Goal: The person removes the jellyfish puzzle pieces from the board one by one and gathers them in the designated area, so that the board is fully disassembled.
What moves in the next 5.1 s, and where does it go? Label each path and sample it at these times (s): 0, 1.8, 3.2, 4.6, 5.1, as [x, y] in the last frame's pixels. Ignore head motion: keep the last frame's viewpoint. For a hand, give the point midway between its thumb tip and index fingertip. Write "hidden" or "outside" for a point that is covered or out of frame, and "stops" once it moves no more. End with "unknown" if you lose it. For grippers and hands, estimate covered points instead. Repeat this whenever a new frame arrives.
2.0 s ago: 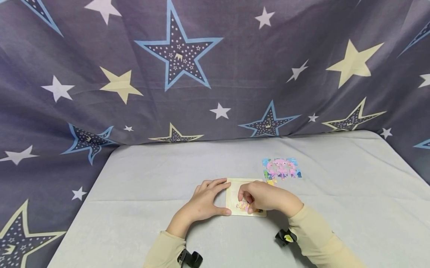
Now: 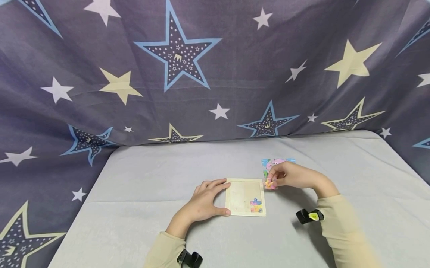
orange and pink puzzle edge piece: [270, 185] [283, 182] hidden hidden hidden
pink, blue and yellow puzzle corner piece: [256, 205] [256, 205] [255, 205] [256, 206] [261, 194]
right hand: [266, 184] [278, 179] [250, 204] [251, 202] [257, 190]

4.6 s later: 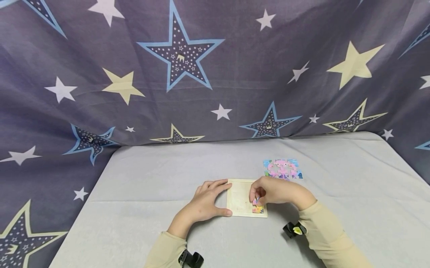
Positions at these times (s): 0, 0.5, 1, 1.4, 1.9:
pink, blue and yellow puzzle corner piece: [257, 206] [263, 194] [280, 181] [293, 180] hidden
right hand: [252, 202] [258, 190] [275, 178] [286, 175] unknown

